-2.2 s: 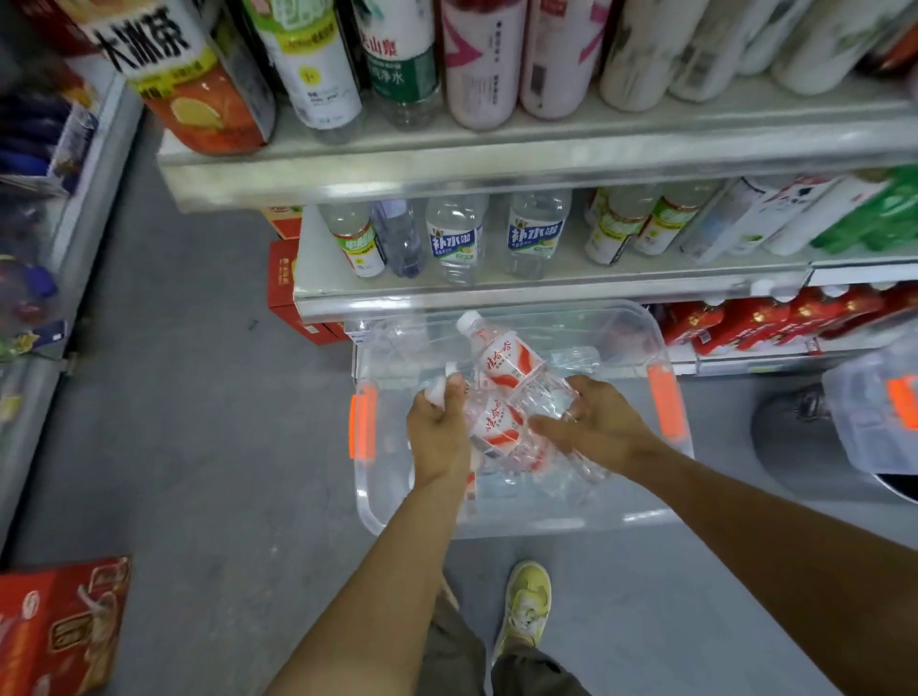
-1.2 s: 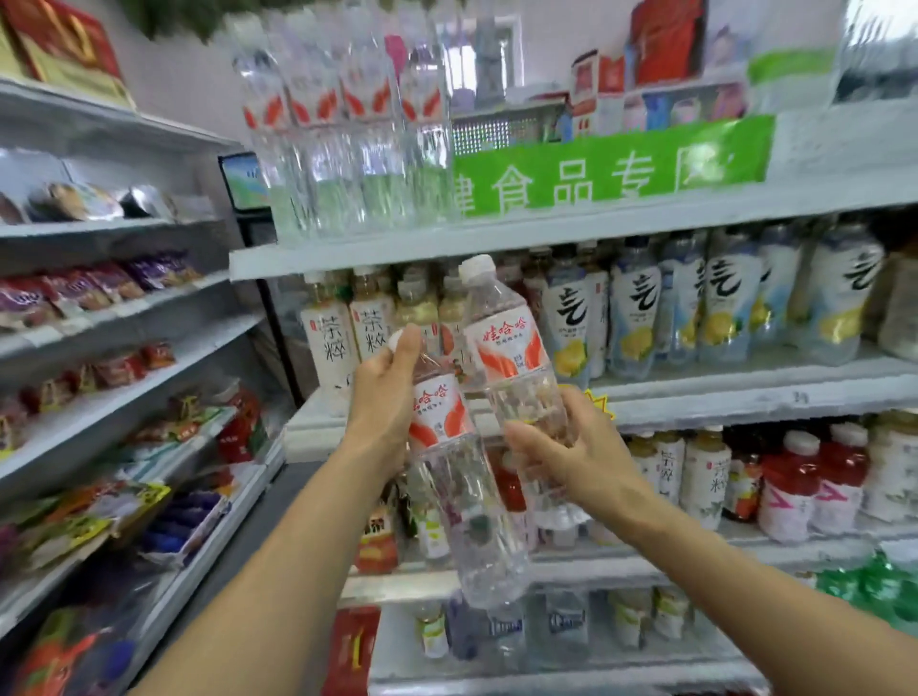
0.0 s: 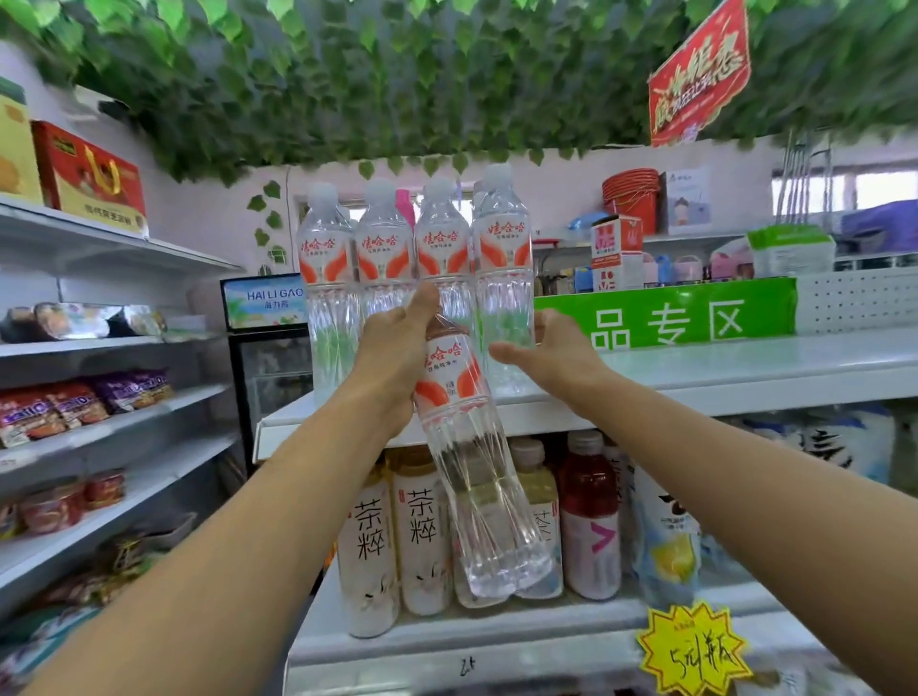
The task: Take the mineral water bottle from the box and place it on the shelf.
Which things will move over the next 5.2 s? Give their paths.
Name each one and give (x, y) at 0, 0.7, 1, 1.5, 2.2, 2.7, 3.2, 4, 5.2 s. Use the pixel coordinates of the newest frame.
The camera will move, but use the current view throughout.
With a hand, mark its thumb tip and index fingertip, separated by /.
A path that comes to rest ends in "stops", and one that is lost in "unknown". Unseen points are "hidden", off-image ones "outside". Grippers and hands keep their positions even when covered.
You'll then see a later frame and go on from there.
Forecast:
clear water bottle with red-white label: (472, 448) (471, 440) (466, 416) (515, 256) (508, 281) (502, 281) (499, 285) (495, 272) (495, 272)
left hand: (431, 279)/(450, 316) (435, 278)/(447, 314) (433, 249)/(453, 274) (433, 149)/(424, 141) (479, 227)/(455, 178) (468, 228)/(453, 172) (472, 236)/(455, 175) (552, 360)/(531, 338) outside
right hand: (483, 346)/(513, 329) (477, 343)/(508, 324) (498, 294)/(494, 328) (475, 288)/(515, 261) (491, 332)/(523, 309) (487, 330)/(523, 302) (482, 330)/(517, 307) (600, 420)/(597, 385) outside

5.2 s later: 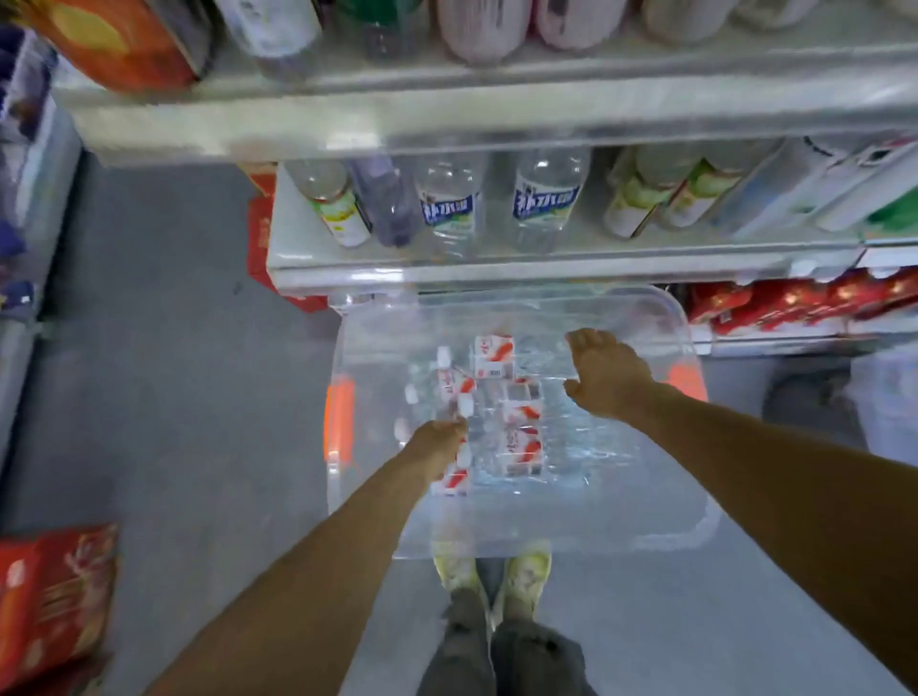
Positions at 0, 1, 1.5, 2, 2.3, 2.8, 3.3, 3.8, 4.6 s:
clear water bottle with red-white label: (528, 359) (527, 374) (615, 264) hidden hidden hidden hidden hidden hidden
clear water bottle with red-white label: (545, 405) (505, 429) (482, 361) hidden hidden hidden hidden hidden hidden
left hand: (468, 417)/(469, 440) (470, 385)/(463, 374) (373, 107)/(416, 171) unknown
right hand: (568, 382)/(574, 337) (552, 421)/(564, 376) (610, 376)/(622, 332) unknown

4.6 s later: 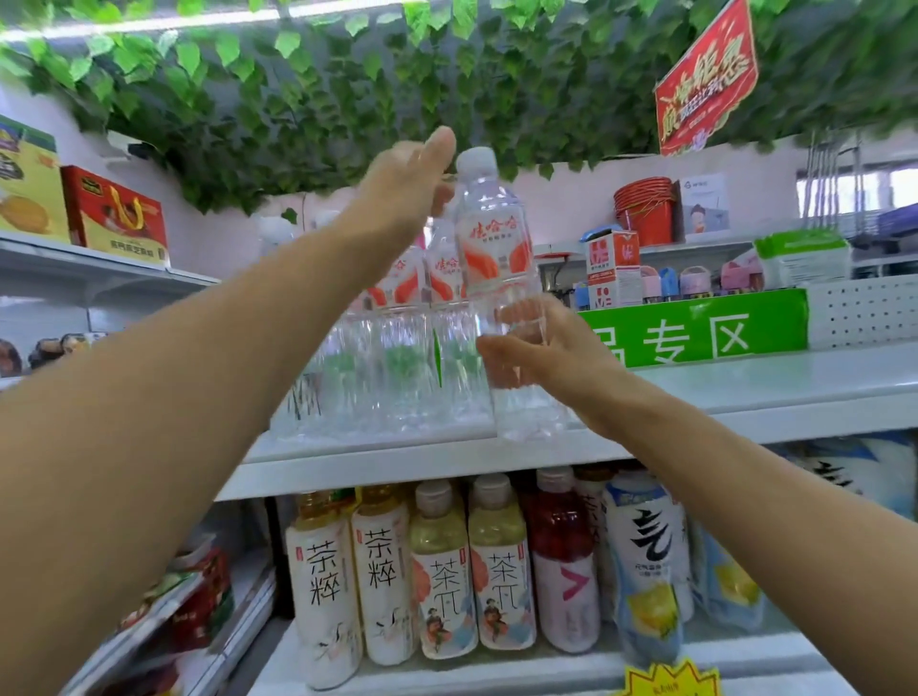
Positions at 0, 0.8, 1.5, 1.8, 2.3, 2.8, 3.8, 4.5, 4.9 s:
clear water bottle with red-white label: (505, 294) (523, 308) (517, 307) stops
left hand: (448, 128)/(456, 174) (494, 259)/(461, 188) (487, 256)/(462, 189) (482, 197)/(449, 198) (474, 209)/(446, 221) (489, 214)/(454, 200) (387, 250)/(316, 209) (453, 363)/(405, 281) (488, 372)/(468, 245)
right hand: (474, 342)/(491, 317) (507, 358)/(536, 347) (502, 356)/(528, 341) (502, 359)/(530, 340) (499, 362)/(531, 337) (502, 360)/(530, 341) (552, 286)/(532, 320) (521, 299)/(538, 310) (503, 373)/(537, 345)

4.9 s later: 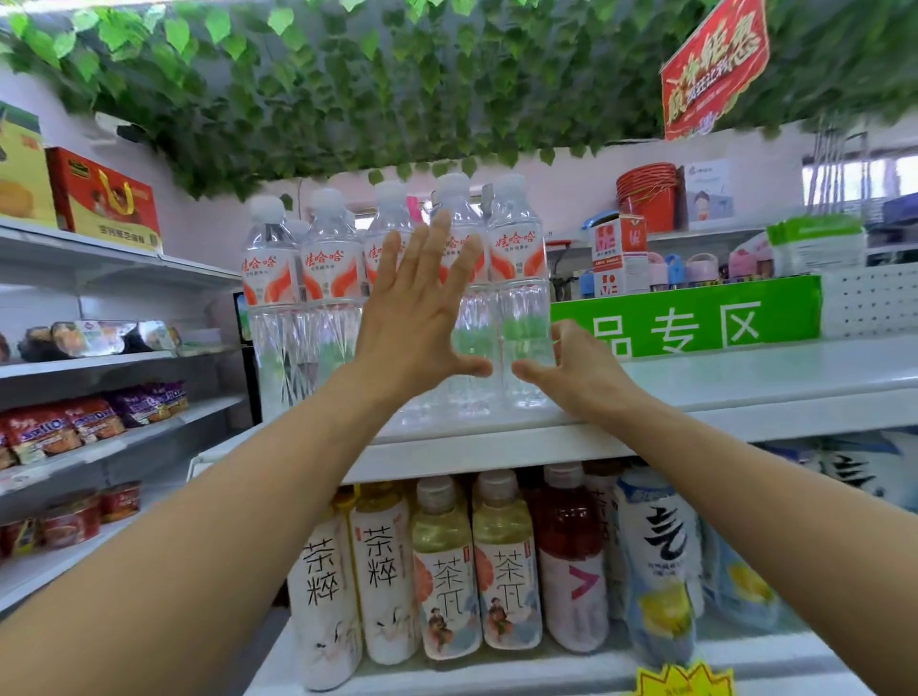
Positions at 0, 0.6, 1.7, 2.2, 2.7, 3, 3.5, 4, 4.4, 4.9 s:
clear water bottle with red-white label: (521, 293) (513, 294) hidden hidden hidden hidden hidden (499, 282) stops
clear water bottle with red-white label: hidden hidden outside outside outside outside outside outside (688, 434) (543, 277)
clear water bottle with red-white label: hidden hidden hidden outside outside outside outside outside outside (490, 516)
left hand: (494, 362)/(473, 225) (500, 362)/(482, 243) outside outside outside outside outside outside (542, 493)/(503, 582) (450, 296)/(458, 359)
right hand: (509, 363)/(545, 334) (516, 362)/(554, 318) outside outside outside outside outside outside (657, 517)/(677, 471) (503, 329)/(539, 293)

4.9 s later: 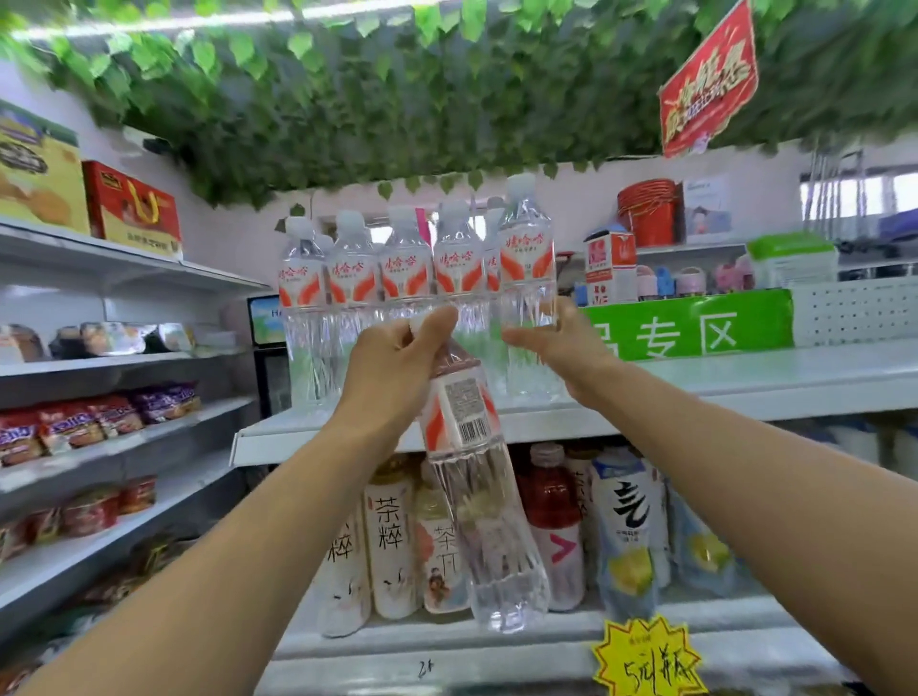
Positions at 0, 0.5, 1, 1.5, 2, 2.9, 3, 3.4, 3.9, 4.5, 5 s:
clear water bottle with red-white label: (478, 471) (468, 449) (474, 442) (481, 355) (527, 304) (578, 291) (570, 290) (559, 296) (589, 305) stops
left hand: (450, 300)/(456, 350) (444, 293)/(449, 338) (446, 283)/(448, 330) (471, 212)/(459, 253) (522, 139)/(513, 178) (548, 287)/(537, 215) (547, 288)/(536, 214) (547, 287)/(536, 214) (570, 424)/(544, 371) outside outside
right hand: (494, 329)/(527, 300) (487, 339)/(516, 321) (487, 342)/(518, 323) (436, 410)/(489, 350) (497, 350)/(521, 320) (560, 340)/(574, 336) (552, 340)/(566, 336) (538, 342)/(562, 335) (635, 415)/(636, 373) outside outside

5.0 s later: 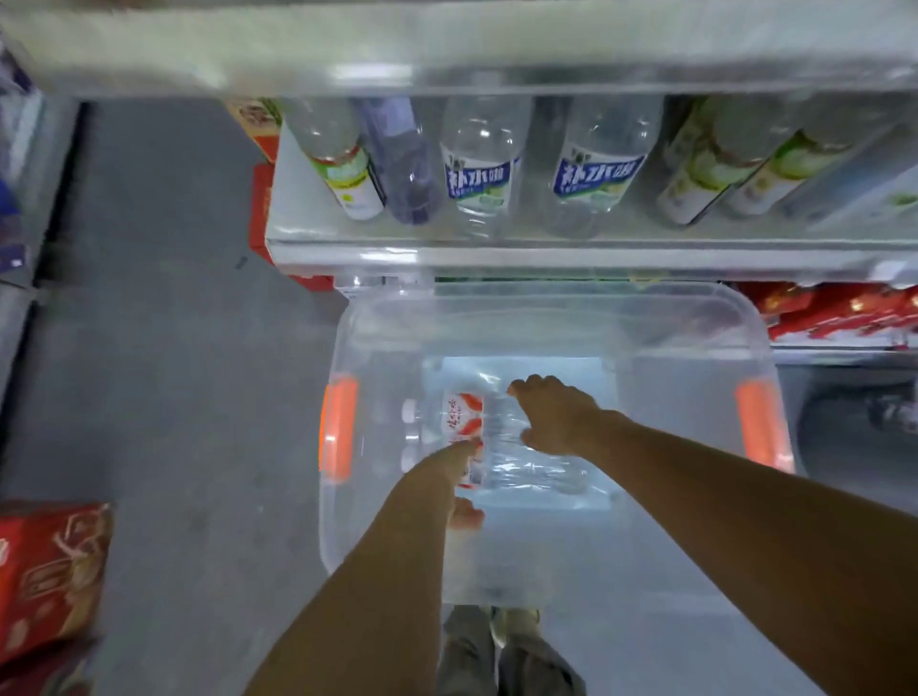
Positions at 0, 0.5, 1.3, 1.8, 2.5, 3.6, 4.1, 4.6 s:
clear water bottle with red-white label: (491, 416) (528, 412) hidden hidden hidden hidden hidden hidden
left hand: (494, 443)/(479, 478) (478, 402)/(445, 437) unknown
right hand: (525, 429)/(514, 386) (527, 442)/(544, 399) unknown

